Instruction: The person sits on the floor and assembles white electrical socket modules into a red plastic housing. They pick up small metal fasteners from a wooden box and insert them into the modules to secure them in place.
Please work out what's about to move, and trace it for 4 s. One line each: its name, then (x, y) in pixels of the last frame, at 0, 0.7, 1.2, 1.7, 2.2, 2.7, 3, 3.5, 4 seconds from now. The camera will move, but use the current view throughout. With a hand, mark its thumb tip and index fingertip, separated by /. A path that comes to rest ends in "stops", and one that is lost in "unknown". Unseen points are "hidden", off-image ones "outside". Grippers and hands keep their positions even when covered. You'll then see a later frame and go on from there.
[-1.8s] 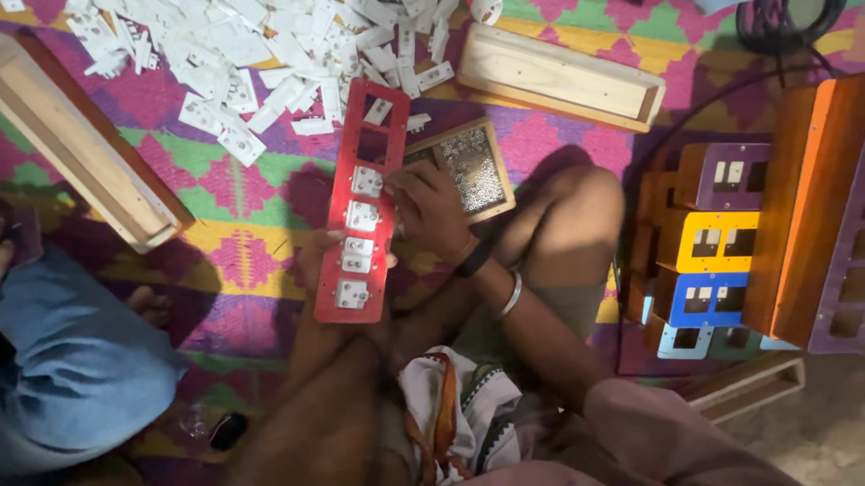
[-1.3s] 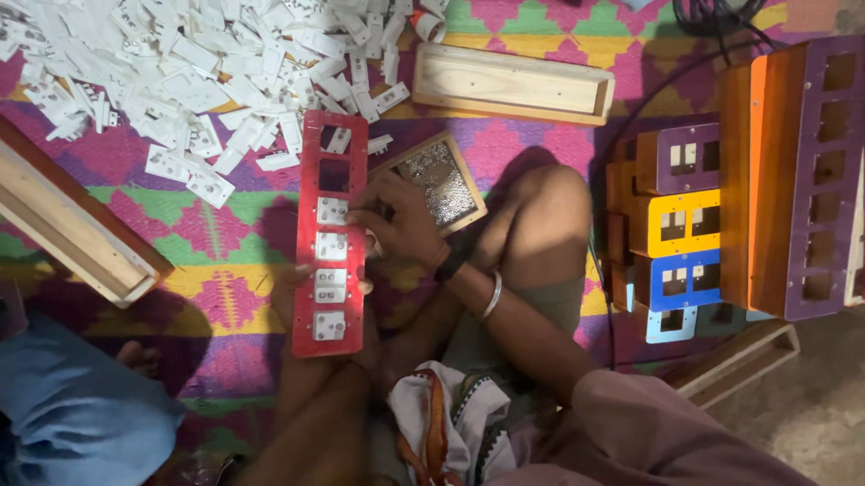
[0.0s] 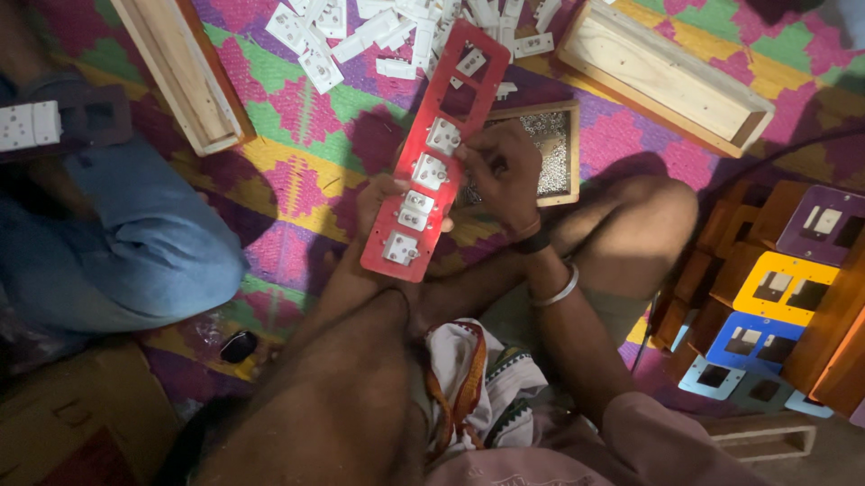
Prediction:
red plastic switchboard plate: (435, 151) (427, 143) (430, 139) (428, 153) (441, 162) (461, 171) (462, 171) (466, 173) (475, 159)
left hand: (401, 183)/(439, 166) (398, 173)/(445, 174) (396, 170)/(448, 161) (401, 178)/(444, 161) (424, 195)/(431, 140) (451, 203)/(459, 145) (464, 210)/(463, 144) (459, 210)/(470, 147) (459, 217)/(471, 146)
right hand: (460, 150)/(470, 144) (461, 168)/(454, 140) (466, 169)/(461, 134) (527, 167)/(522, 154) (537, 154)/(546, 150) (483, 152)/(483, 149) (481, 153)/(481, 149) (495, 137)/(502, 133) (523, 115)/(511, 128)

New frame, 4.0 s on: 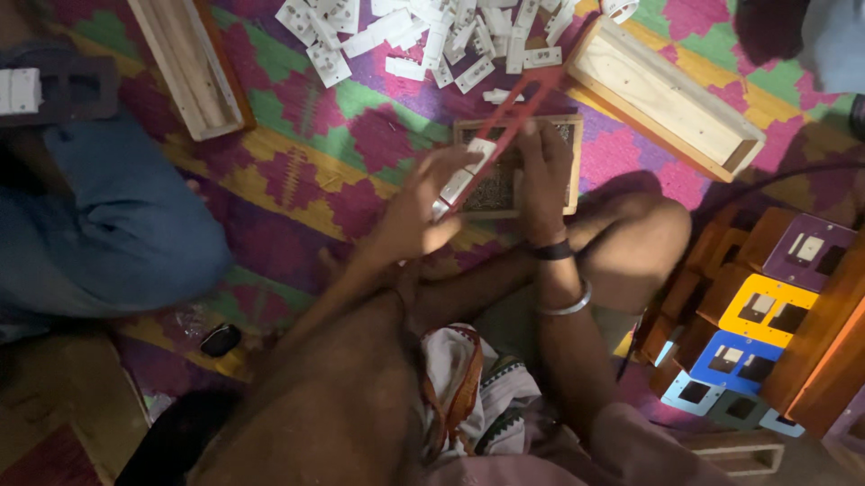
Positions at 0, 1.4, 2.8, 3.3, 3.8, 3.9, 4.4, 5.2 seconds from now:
red plastic switchboard plate: (476, 165) (387, 146) (407, 156) (404, 148) (418, 161) (419, 162) (431, 169) (429, 164)
white switch module: (501, 97) (500, 90) (437, 140) (435, 130) (454, 145) (454, 146) (465, 148) (462, 147)
white switch module: (542, 58) (542, 58) (542, 58) (568, 64) (491, 141) (502, 144) (502, 155) (503, 170)
left hand: (456, 222)/(473, 151) (402, 180)/(357, 115) (421, 195)/(388, 123) (412, 183)/(380, 113) (422, 198)/(403, 125) (422, 201)/(405, 126) (431, 203)/(423, 130) (430, 202)/(413, 128)
right hand: (526, 125)/(513, 138) (507, 97)/(521, 83) (546, 89)/(550, 72) (557, 68)/(578, 52) (483, 163)/(498, 117) (491, 163)/(508, 129) (463, 151)/(478, 148) (474, 155)/(482, 140)

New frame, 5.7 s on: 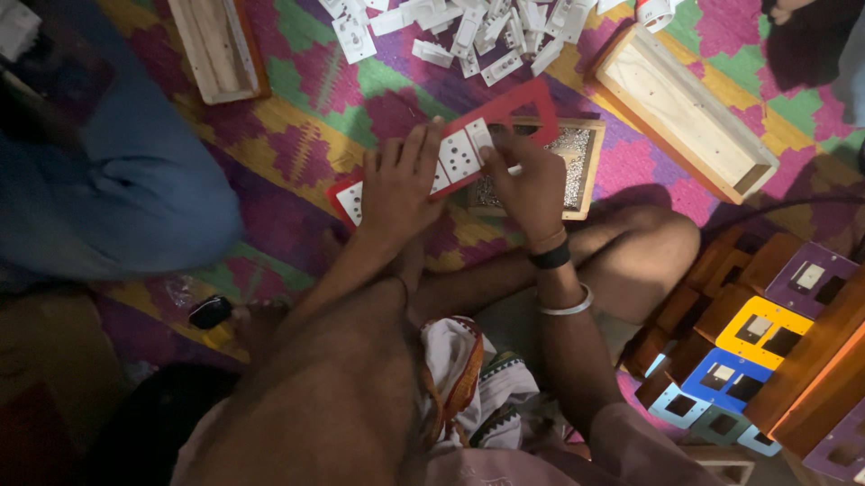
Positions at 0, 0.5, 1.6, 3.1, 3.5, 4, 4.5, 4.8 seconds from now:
white switch module: (480, 140) (463, 135) (469, 140) (475, 135) (476, 136) (479, 139) (476, 132) (478, 132)
white switch module: (514, 167) (541, 143) (516, 143) (492, 127) (491, 127) (494, 131) (491, 123) (493, 122)
left hand: (440, 195)/(432, 119) (428, 188)/(414, 111) (431, 195)/(421, 117) (434, 187)/(427, 113) (436, 188)/(428, 114) (442, 192)/(434, 117) (444, 185)/(426, 116) (446, 190)/(427, 116)
right hand: (483, 152)/(492, 141) (563, 149)/(552, 111) (526, 147)/(533, 131) (497, 184)/(497, 172) (522, 153)/(527, 150) (514, 152)/(510, 145) (507, 143)/(521, 136) (512, 140)/(519, 138)

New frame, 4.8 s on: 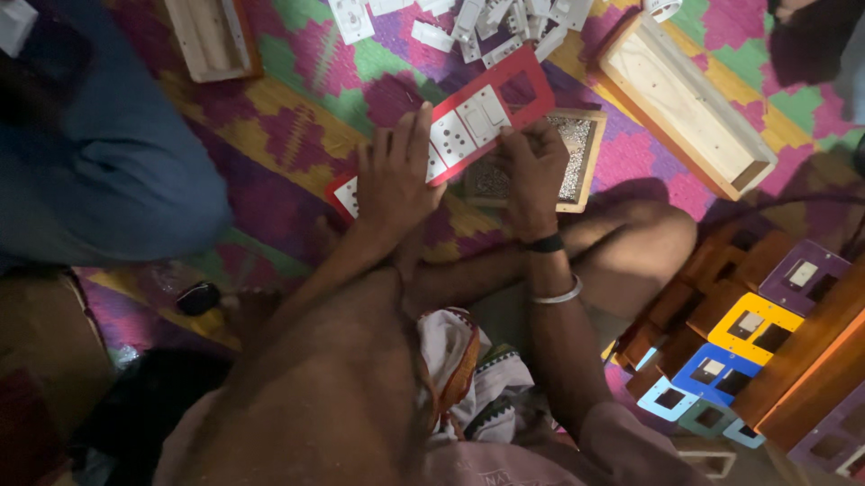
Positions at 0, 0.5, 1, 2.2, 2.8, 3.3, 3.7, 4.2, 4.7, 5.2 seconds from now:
red plastic switchboard plate: (443, 138) (449, 137) (437, 131) (440, 154) (447, 159) (450, 163) (444, 166) (446, 162) (449, 174) (445, 173)
white switch module: (476, 120) (483, 119) (466, 112) (479, 137) (487, 146) (489, 152) (485, 157) stops
white switch module: (492, 111) (500, 110) (482, 102) (496, 129) (502, 139) (505, 145) (501, 150) (498, 145) (502, 145) (495, 146)
left hand: (442, 179)/(424, 102) (450, 179)/(429, 102) (441, 175)/(413, 96) (442, 191)/(433, 116) (448, 181)/(443, 120) (447, 190)/(442, 124) (443, 193)/(443, 126) (454, 202)/(437, 124) (489, 133)/(488, 118) (485, 134)/(480, 121)
right hand: (510, 130)/(517, 128) (515, 121)/(519, 135) (510, 141)/(513, 135) (537, 128)/(528, 133) (508, 125)/(510, 116) (508, 130)/(543, 86) (499, 140)/(537, 94) (539, 122)/(535, 115) (537, 114)/(530, 114) (529, 113)/(523, 113)

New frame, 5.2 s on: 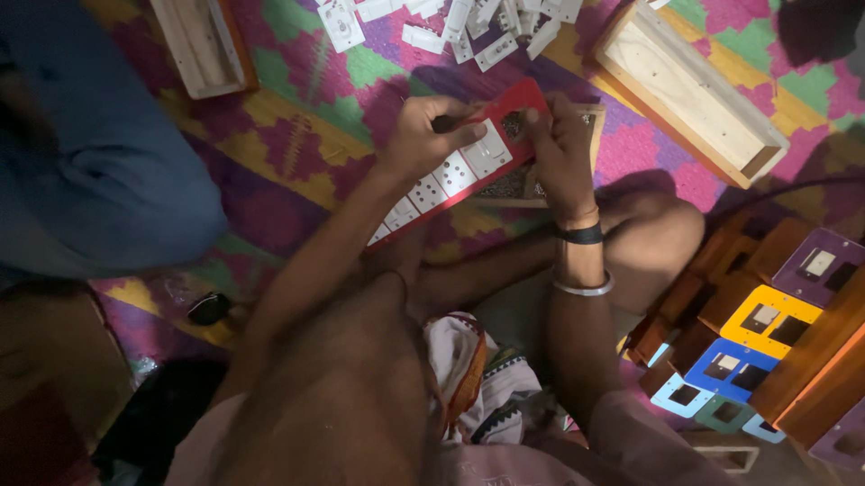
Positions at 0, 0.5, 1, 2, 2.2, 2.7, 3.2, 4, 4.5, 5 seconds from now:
left hand: (484, 132)/(479, 119) (481, 130)/(479, 123) (480, 133)/(480, 124) (483, 129)/(481, 120) (483, 132)/(478, 124) (487, 131)/(480, 116) (487, 135)/(478, 124) (474, 132)/(473, 125) (483, 120)/(476, 115) (480, 126)/(454, 144)
right hand: (528, 109)/(522, 109) (528, 115)/(522, 106) (530, 113)/(522, 105) (527, 113)/(523, 110) (519, 120)/(520, 107) (518, 126)/(526, 114) (515, 125)/(526, 119) stops

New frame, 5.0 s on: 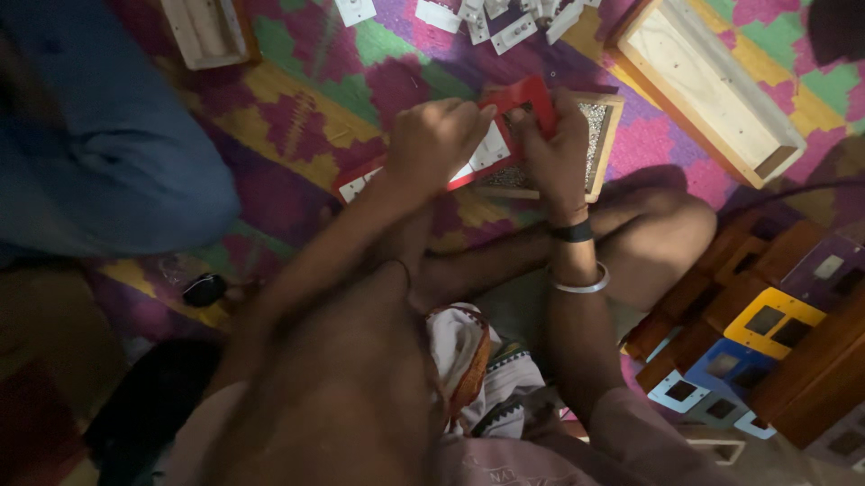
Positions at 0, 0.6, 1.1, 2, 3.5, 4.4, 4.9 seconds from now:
red plastic switchboard plate: (449, 149) (451, 154) (450, 150) (441, 154) (440, 154) (437, 159) (436, 161)
left hand: (490, 112)/(462, 129) (453, 90)/(444, 100) (477, 113)/(475, 103) (470, 114)/(472, 102) (490, 130)/(474, 110) (483, 129)/(483, 109) (479, 131)/(478, 110)
right hand: (519, 113)/(528, 107) (521, 115)/(522, 100) (546, 98)/(541, 93) (494, 159)/(537, 68) (492, 156)/(532, 71) (489, 160)/(538, 71) (485, 163)/(539, 69)

